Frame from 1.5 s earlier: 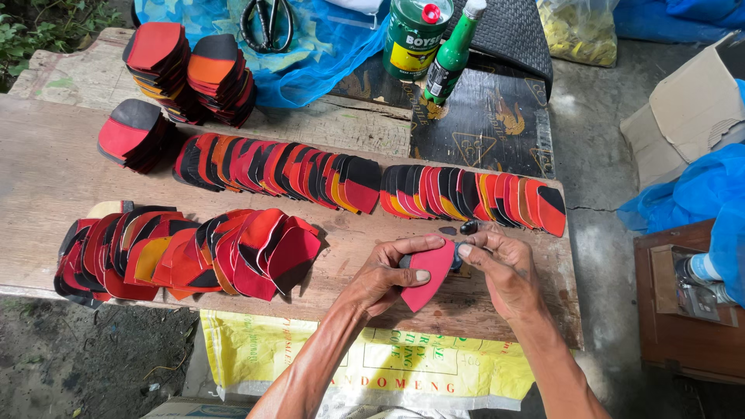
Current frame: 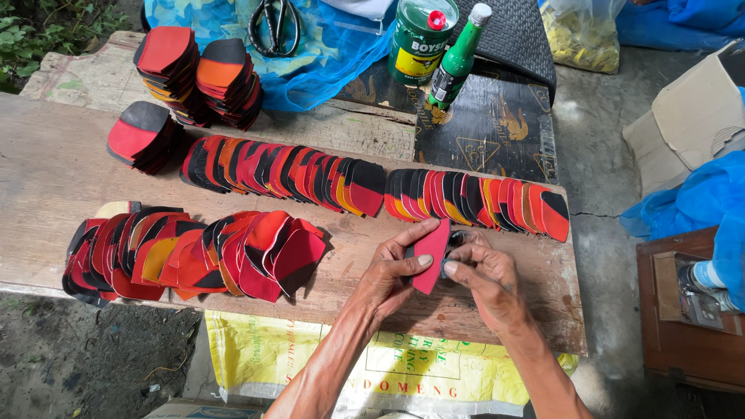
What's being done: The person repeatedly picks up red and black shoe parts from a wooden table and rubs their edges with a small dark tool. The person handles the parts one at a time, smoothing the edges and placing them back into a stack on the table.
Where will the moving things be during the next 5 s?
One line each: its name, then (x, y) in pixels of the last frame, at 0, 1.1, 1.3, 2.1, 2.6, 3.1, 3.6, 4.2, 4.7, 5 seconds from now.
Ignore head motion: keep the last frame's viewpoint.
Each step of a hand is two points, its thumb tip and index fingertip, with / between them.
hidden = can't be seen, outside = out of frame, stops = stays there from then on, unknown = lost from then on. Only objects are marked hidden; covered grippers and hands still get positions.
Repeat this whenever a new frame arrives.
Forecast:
small dark edge-rubbing tool: (448, 267) (451, 254) (451, 255) (445, 273) (464, 246) (481, 239) (449, 231) (471, 218) (461, 241) (453, 244)
pinkish-red shoe part with black corner: (428, 256) (431, 245) (432, 242) (427, 237) (429, 259) (426, 281) (350, 120) (341, 119) (331, 117) (331, 117)
red and grey-brown shoe part: (298, 258) (298, 258) (298, 258) (298, 258) (298, 258) (298, 258) (298, 258) (298, 258) (315, 231) (320, 231)
left hand: (430, 262)/(436, 223) (432, 259)/(435, 211) (432, 255)/(435, 209) (430, 248)/(431, 205) (429, 279)/(438, 222) (425, 299)/(447, 249) (348, 118)/(353, 103) (345, 119)/(343, 112) (306, 248)/(306, 231) (304, 264)/(316, 242)
right hand: (452, 271)/(451, 266) (455, 261)/(454, 254) (454, 260)/(454, 254) (447, 280)/(448, 274) (471, 253)/(471, 248) (490, 244)/(488, 235) (456, 237)/(456, 230) (475, 224)/(479, 212) (469, 252)/(463, 242) (471, 248)/(457, 241)

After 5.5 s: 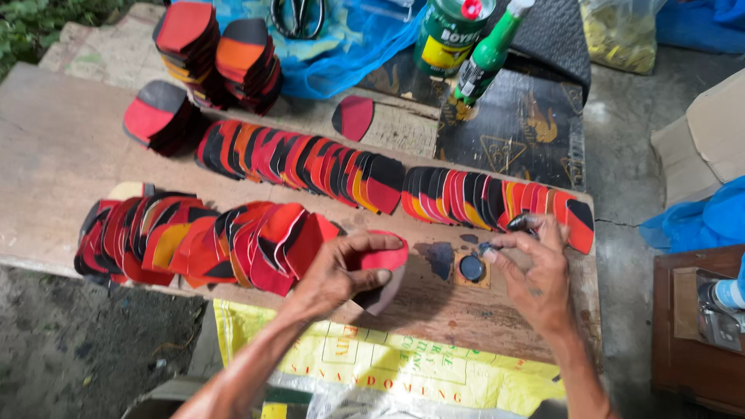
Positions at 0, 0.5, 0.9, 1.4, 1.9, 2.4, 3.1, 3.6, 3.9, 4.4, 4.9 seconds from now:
small dark edge-rubbing tool: (484, 248) (464, 256) (462, 259) (459, 259) (450, 274) (456, 264) (452, 266) (446, 274) (446, 284) (452, 274) (449, 282)
red and grey-brown shoe part: (381, 270) (423, 284) (425, 289) (424, 288) (421, 278) (426, 277) (426, 262) (425, 249) (425, 244) stops
left hand: (386, 280)/(397, 246) (430, 297)/(443, 252) (432, 302)/(446, 258) (431, 299)/(443, 255) (429, 286)/(438, 242) (434, 288)/(443, 242) (433, 283)/(433, 222) (434, 280)/(430, 214) (433, 275)/(428, 210) (436, 270)/(427, 207) (435, 269)/(426, 208)
right hand: (488, 257)/(496, 245) (472, 264)/(469, 255) (466, 264)/(465, 260) (464, 266)/(463, 258) (459, 277)/(455, 269) (463, 267)/(460, 261) (458, 270)/(457, 264) (452, 279)/(449, 271) (454, 292)/(453, 283) (457, 284)/(456, 275) (448, 292)/(450, 286)

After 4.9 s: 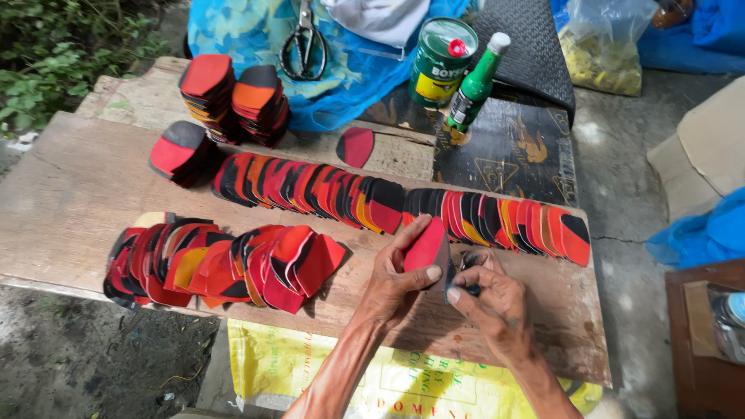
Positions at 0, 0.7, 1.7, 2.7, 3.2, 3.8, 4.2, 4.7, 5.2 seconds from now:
small dark edge-rubbing tool: (452, 290) (461, 271) (470, 247) (483, 264) (470, 264) (493, 259) (481, 260) (480, 257) (473, 266)
red and grey-brown shoe part: (427, 251) (373, 134) (362, 137) stops
orange-red shoe part: (320, 263) (320, 263) (320, 263) (332, 243) (354, 253) (382, 267) (435, 286) (443, 288) (441, 284)
left hand: (436, 276)/(427, 220) (368, 132)/(371, 115) (291, 154)/(296, 154) (319, 254)/(322, 235) (326, 259)/(327, 245) (385, 264)/(388, 239) (441, 275)/(446, 252) (452, 280)/(459, 252) (451, 281)/(456, 251)
right hand: (451, 299)/(453, 294) (468, 280)/(468, 272) (476, 254)/(481, 242) (494, 274)/(485, 264) (484, 269)/(474, 261) (494, 266)/(499, 258) (486, 266)/(483, 259) (488, 263)/(484, 257) (479, 270)/(476, 265)

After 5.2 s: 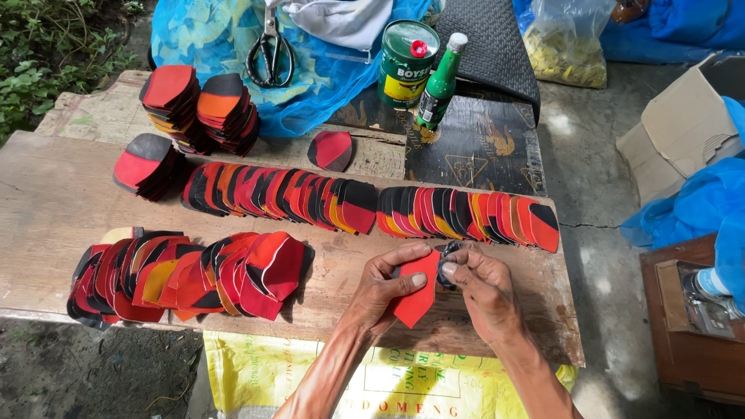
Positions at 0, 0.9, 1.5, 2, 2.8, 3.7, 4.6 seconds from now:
small dark edge-rubbing tool: (443, 265) (441, 269) (438, 265) (452, 252) (449, 261) (445, 260) (451, 245)
orange-red shoe part: (416, 286) (417, 277) (414, 269) (414, 273) (422, 258) (423, 248) (423, 239)
left hand: (422, 282)/(426, 252) (423, 269)/(427, 240) (420, 262)/(424, 234) (421, 265)/(424, 237) (427, 266)/(429, 232) (426, 265)/(428, 221) (428, 261)/(426, 212)
right hand: (450, 269)/(447, 264) (445, 275)/(441, 269) (442, 269)/(441, 264) (458, 259)/(455, 252) (456, 265)/(455, 258) (449, 264)/(446, 259) (459, 248)/(450, 245)

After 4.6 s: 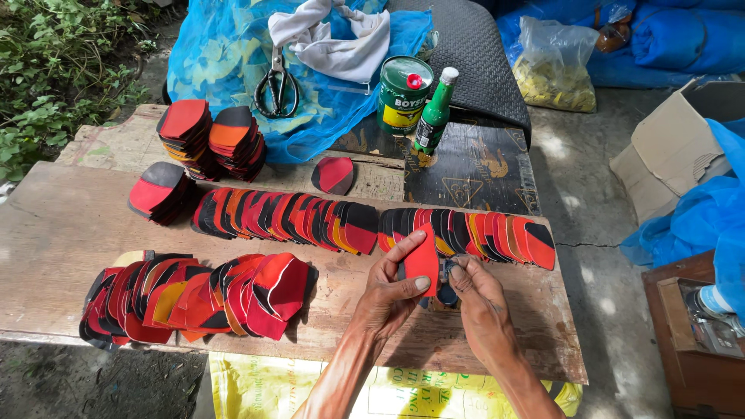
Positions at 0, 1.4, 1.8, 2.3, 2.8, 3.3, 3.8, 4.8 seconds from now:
small dark edge-rubbing tool: (448, 267) (443, 281) (438, 286) (437, 288) (451, 266) (452, 285) (464, 256) (450, 276)
orange-red shoe part: (420, 261) (413, 261) (414, 260) (414, 261) (428, 272) (420, 269) (433, 292) (426, 275)
left hand: (425, 282)/(423, 235) (419, 272)/(415, 232) (419, 277)/(415, 234) (418, 277)/(419, 235) (430, 293)/(433, 246) (422, 277)/(424, 243) (435, 302)/(441, 259) (430, 284)/(432, 242)
right hand: (455, 269)/(447, 266) (445, 285)/(443, 287) (438, 293)/(438, 291) (440, 295)/(441, 296) (451, 270)/(447, 275) (455, 291)/(450, 294) (468, 258)/(460, 257) (452, 281)/(448, 278)

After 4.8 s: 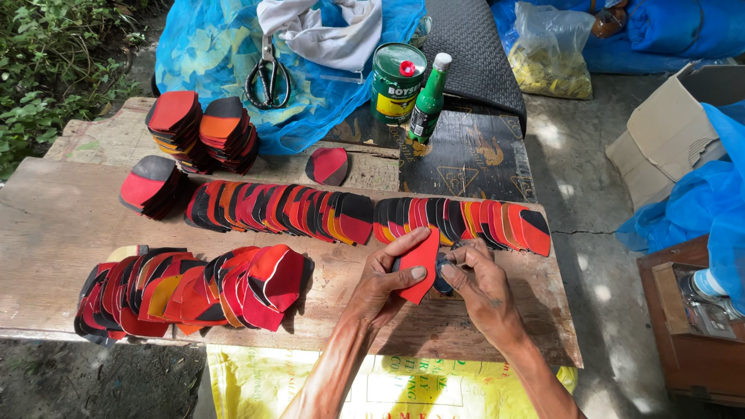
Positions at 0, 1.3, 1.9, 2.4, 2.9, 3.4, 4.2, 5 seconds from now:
small dark edge-rubbing tool: (442, 264) (440, 284) (404, 211) (399, 198) (442, 276) (436, 277) (443, 272) (441, 267)
orange-red shoe part: (418, 264) (399, 242) (340, 166) (343, 166) (325, 163) stops
red shoe part with black side strip: (287, 277) (287, 277) (287, 277) (287, 277) (286, 274) (289, 265) (405, 291) (411, 297)
left hand: (422, 273)/(424, 230) (399, 249)/(396, 211) (332, 165)/(336, 146) (337, 169)/(335, 149) (286, 290)/(284, 253) (284, 291)/(286, 272) (405, 294)/(411, 263) (411, 303)/(420, 269)
right hand: (444, 269)/(441, 267) (443, 291)/(441, 286) (405, 215)/(414, 212) (402, 201)/(408, 195) (452, 284)/(444, 271) (447, 281)/(441, 274) (450, 278)/(449, 271) (450, 276)/(449, 271)

